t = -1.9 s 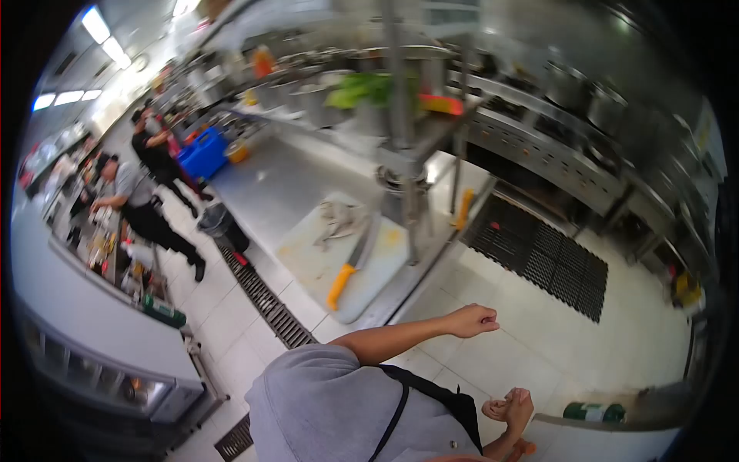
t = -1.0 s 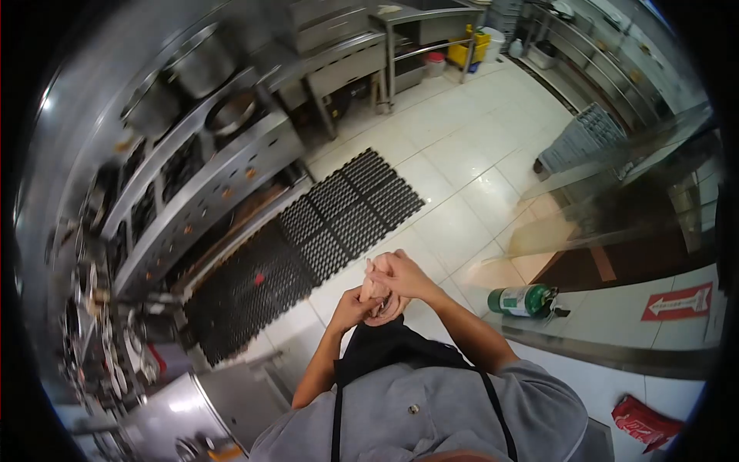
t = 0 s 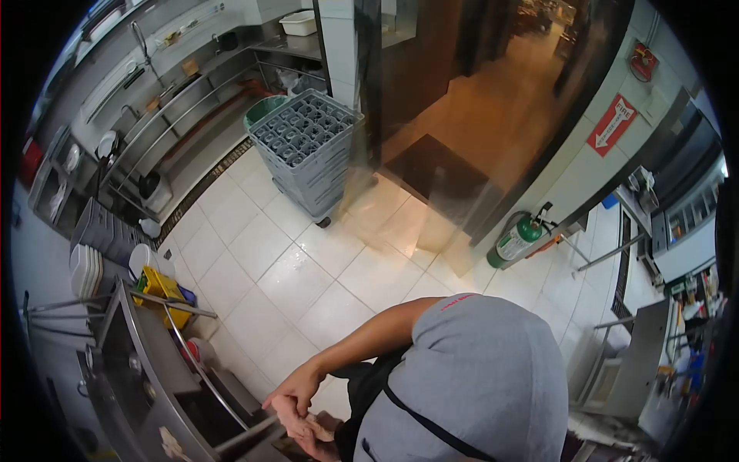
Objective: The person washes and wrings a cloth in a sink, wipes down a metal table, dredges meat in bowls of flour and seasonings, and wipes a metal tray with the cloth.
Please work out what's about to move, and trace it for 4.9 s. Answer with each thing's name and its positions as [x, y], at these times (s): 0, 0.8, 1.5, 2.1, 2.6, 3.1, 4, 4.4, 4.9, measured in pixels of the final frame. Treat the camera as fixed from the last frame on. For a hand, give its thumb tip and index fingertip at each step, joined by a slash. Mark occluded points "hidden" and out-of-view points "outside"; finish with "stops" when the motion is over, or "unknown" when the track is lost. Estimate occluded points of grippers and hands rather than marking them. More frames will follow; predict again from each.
pink cloth: [298, 420] [120, 313] [63, 336] [98, 360] [70, 348] [118, 364] [118, 362] [126, 367] [129, 365]
left hand: [308, 419]/[295, 405] [122, 318]/[116, 310] [121, 378]/[123, 386] [129, 371]/[135, 382] [100, 363]/[104, 365] [120, 363]/[120, 362] [124, 384]/[122, 376] [123, 377]/[126, 370] [126, 378]/[125, 369]
right hand: [304, 419]/[278, 418] [119, 314]/[117, 313] [44, 328]/[43, 329] [97, 362]/[97, 363] [59, 348]/[62, 350] [117, 369]/[116, 372] [119, 376]/[119, 377] [119, 371]/[119, 372] [125, 378]/[126, 375]

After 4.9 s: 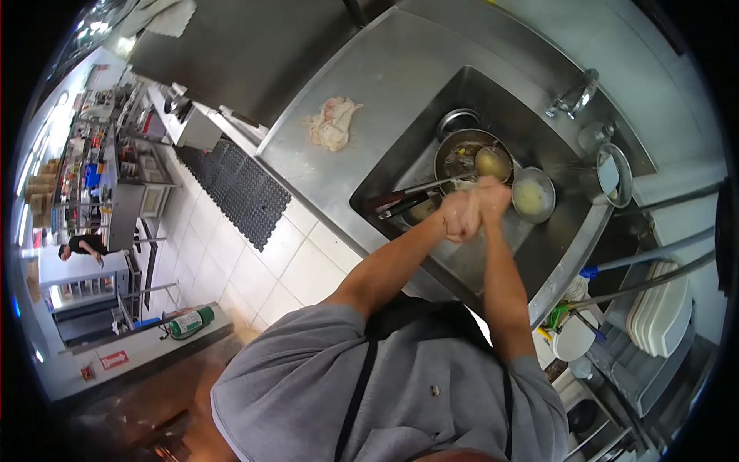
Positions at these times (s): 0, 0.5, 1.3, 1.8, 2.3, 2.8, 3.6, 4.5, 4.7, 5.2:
pink cloth: [466, 213] [468, 190] [464, 164] [449, 179] [487, 176] [501, 196] [502, 169] [500, 182] [509, 163] [515, 163]
left hand: [475, 182]/[482, 198] [480, 172]/[488, 182] [455, 142]/[479, 152] [473, 163]/[487, 170] [491, 171]/[485, 178] [513, 171]/[503, 176] [500, 171]/[507, 173] [497, 158]/[507, 164] [500, 154]/[512, 161] [513, 142]/[522, 145]
right hand: [476, 179]/[478, 187] [467, 167]/[470, 174] [458, 149]/[463, 138] [445, 177]/[452, 174] [468, 197]/[482, 172] [475, 203]/[477, 195] [479, 172]/[487, 176] [513, 157]/[517, 164] [481, 167]/[486, 173] [539, 136]/[542, 140]

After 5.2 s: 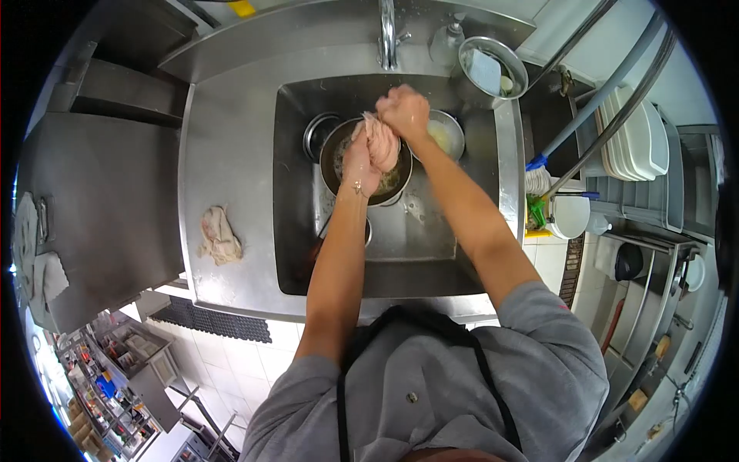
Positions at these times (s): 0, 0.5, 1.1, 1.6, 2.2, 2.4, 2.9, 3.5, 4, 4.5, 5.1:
pink cloth: [382, 143] [371, 111] [367, 139] [360, 141] [393, 170] [383, 155] [386, 151] [371, 143] [394, 151] [358, 118] [381, 144]
left hand: [364, 126]/[376, 120] [343, 106]/[344, 110] [361, 95]/[372, 100] [335, 149]/[331, 146] [373, 118]/[390, 120] [352, 113]/[377, 116] [365, 110]/[371, 106] [370, 131]/[379, 123] [386, 139]/[397, 139] [373, 110]/[365, 107] [383, 115]/[408, 121]
right hand: [385, 97]/[392, 98] [396, 66]/[412, 48] [368, 89]/[371, 92] [389, 116]/[383, 107] [376, 105]/[384, 111] [365, 121]/[370, 121] [380, 131]/[384, 128] [356, 132]/[369, 135] [385, 139]/[391, 131] [394, 131]/[391, 125] [348, 163]/[356, 154]

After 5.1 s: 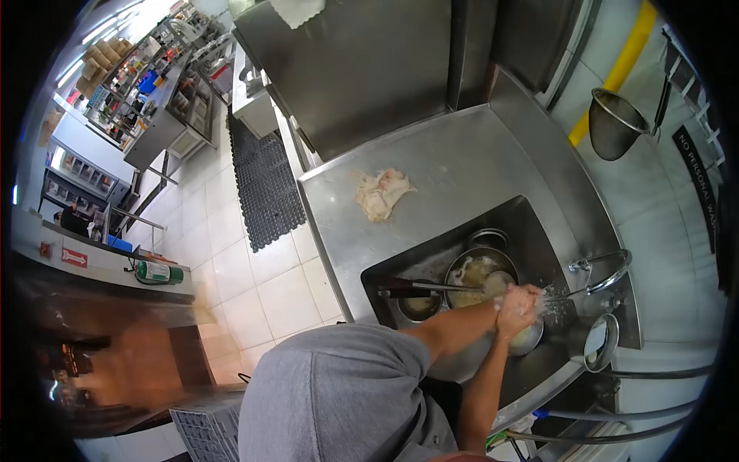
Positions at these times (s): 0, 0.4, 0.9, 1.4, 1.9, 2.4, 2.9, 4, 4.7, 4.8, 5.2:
pink cloth: [523, 303] [530, 294] [525, 307] [527, 297] [528, 302] [514, 294] [527, 339] [518, 303] [503, 308] [515, 316] [538, 308]
left hand: [539, 290]/[540, 310] [527, 274]/[532, 293] [532, 287]/[534, 302] [538, 287]/[541, 298] [517, 290]/[534, 297] [512, 293]/[512, 281] [530, 343]/[539, 337] [516, 281]/[519, 279] [532, 301]/[531, 301] [542, 285]/[539, 285] [545, 320]/[550, 307]
right hand: [508, 291]/[516, 293] [525, 291]/[535, 290] [536, 291]/[537, 296] [517, 294]/[517, 298] [505, 297]/[508, 302] [531, 295]/[534, 297] [542, 330]/[551, 321] [537, 311]/[535, 304] [470, 300]/[477, 293] [483, 313]/[492, 303] [548, 306]/[546, 302]

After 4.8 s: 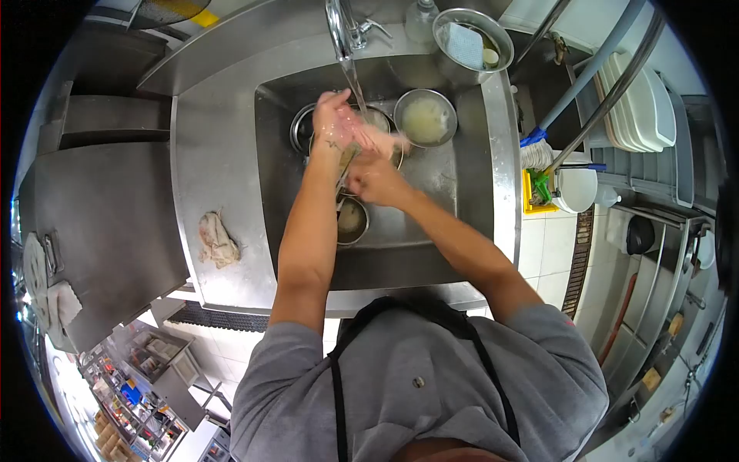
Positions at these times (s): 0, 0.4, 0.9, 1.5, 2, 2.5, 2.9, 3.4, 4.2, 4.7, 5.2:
pink cloth: [372, 140] [366, 114] [361, 108] [371, 164] [359, 131] [362, 111] [375, 153] [378, 179] [371, 212] [273, 329] [377, 382]
chrome faucet handle: [374, 27] [374, 27] [374, 27] [374, 27] [374, 27] [374, 27] [374, 27] [374, 27] [374, 27] [375, 29] [387, 14]
left hand: [346, 95]/[344, 100] [376, 115]/[358, 104] [366, 109]/[366, 108] [392, 143]/[388, 148] [333, 89]/[333, 111] [322, 100]/[336, 115] [405, 116]/[384, 128] [387, 136]/[386, 145] [345, 164]/[373, 175] [272, 341]/[275, 335] [362, 381]/[370, 384]
right hand: [353, 178]/[345, 164] [381, 93]/[373, 94] [375, 83]/[375, 87] [341, 196]/[339, 191] [361, 167]/[358, 155] [392, 75]/[379, 81] [349, 191]/[359, 190] [349, 198]/[346, 193] [357, 164]/[357, 166] [360, 48]/[367, 45] [371, 34]/[371, 34]

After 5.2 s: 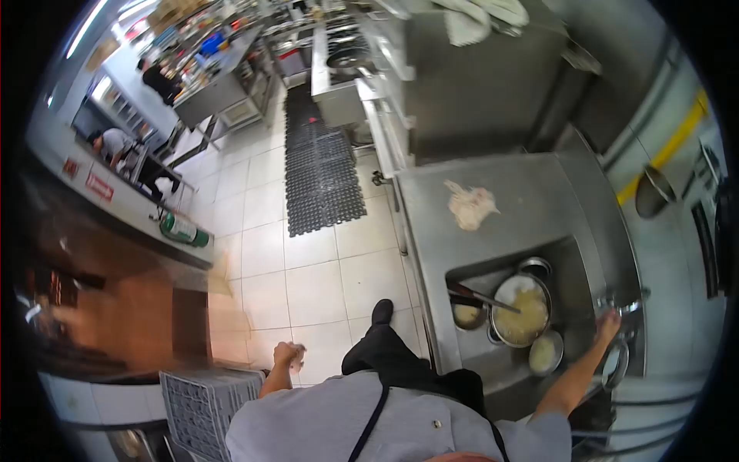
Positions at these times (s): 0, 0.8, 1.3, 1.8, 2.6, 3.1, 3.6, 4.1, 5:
pink cloth: [297, 357] [277, 224] [228, 127] [237, 87] [264, 48] [265, 38] [273, 40] [259, 33] [238, 32]
left hand: [298, 342]/[291, 349] [274, 218]/[275, 224] [230, 127]/[226, 130] [232, 93]/[229, 99] [258, 53]/[260, 53] [258, 43]/[258, 44] [267, 48]/[269, 49] [253, 43]/[255, 44] [237, 31]/[238, 32]
right hand: [609, 310]/[609, 309] [329, 177]/[332, 175] [241, 124]/[241, 123] [240, 78]/[239, 78] [264, 38]/[267, 39] [274, 34]/[279, 32] [276, 31]/[275, 32] [262, 24]/[259, 24] [239, 31]/[236, 32]

